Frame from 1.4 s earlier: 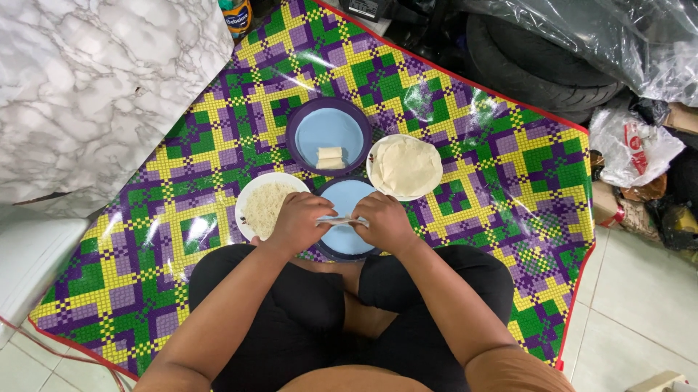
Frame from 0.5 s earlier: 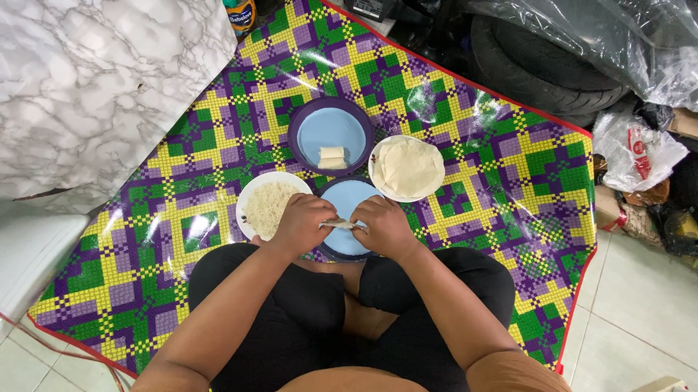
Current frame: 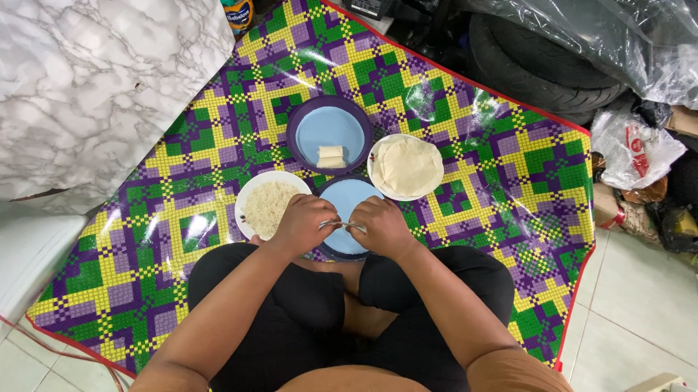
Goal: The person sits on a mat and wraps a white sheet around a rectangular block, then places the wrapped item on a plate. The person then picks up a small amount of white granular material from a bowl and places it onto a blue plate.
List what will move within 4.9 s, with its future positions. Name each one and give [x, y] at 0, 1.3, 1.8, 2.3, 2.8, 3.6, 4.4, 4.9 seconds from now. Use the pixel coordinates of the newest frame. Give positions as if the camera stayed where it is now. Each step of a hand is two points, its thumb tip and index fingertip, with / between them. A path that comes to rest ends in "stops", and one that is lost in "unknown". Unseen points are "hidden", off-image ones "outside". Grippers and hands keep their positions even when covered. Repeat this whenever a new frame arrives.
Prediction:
thin white round wrapper sheet: [342, 225] [343, 226] [342, 226] [346, 228] [344, 214] [354, 221] [363, 213] [353, 213]
left hand: [339, 224]/[337, 223] [344, 228]/[344, 209] [345, 229]/[346, 213] [338, 211]/[336, 212] [325, 209]/[327, 210] [334, 197]/[328, 189] [346, 225]/[346, 205] [346, 225]/[344, 214]
right hand: [353, 224]/[353, 225] [351, 227]/[352, 227] [352, 225]/[350, 224] [355, 217]/[351, 206] [364, 212]/[357, 206] [379, 205]/[376, 198] [388, 200]/[381, 196] [369, 231]/[361, 205]

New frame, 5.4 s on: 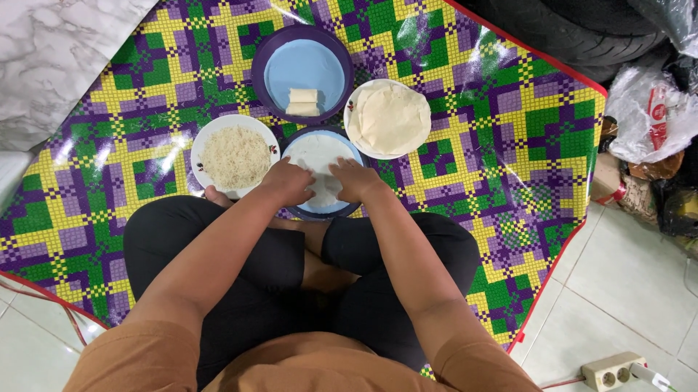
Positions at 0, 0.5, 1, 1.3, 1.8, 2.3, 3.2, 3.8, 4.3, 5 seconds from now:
left hand: [317, 192]/[310, 180] [315, 192]/[316, 168] [310, 189]/[312, 160] [304, 187]/[300, 157] [309, 194]/[305, 162] [311, 191]/[305, 167] [307, 191]/[304, 175] [302, 194]/[309, 174] [296, 189]/[300, 175] [303, 195]/[309, 179]
right hand: [337, 197]/[329, 167] [330, 205]/[326, 175] [324, 202]/[322, 177] [330, 208]/[326, 174] [328, 212]/[330, 178] [329, 213]/[332, 179] [328, 192]/[322, 163] [331, 184]/[326, 165] [339, 183]/[335, 167] [329, 201]/[328, 181]

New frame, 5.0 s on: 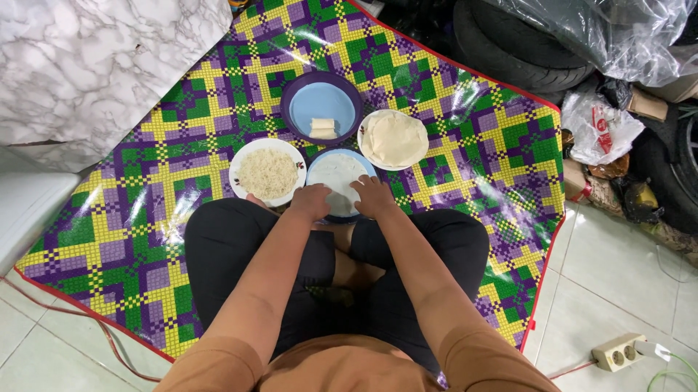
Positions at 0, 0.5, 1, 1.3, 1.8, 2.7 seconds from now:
left hand: [328, 203]/[332, 191] [309, 184]/[306, 168] [250, 166]/[254, 152] [250, 168]/[261, 155] [260, 174]/[267, 175] [258, 182]/[264, 175]
right hand: [354, 203]/[352, 187] [355, 195]/[348, 167] [308, 184]/[310, 163] [287, 182]/[287, 167] [280, 181]/[281, 174] [269, 176]/[268, 172]

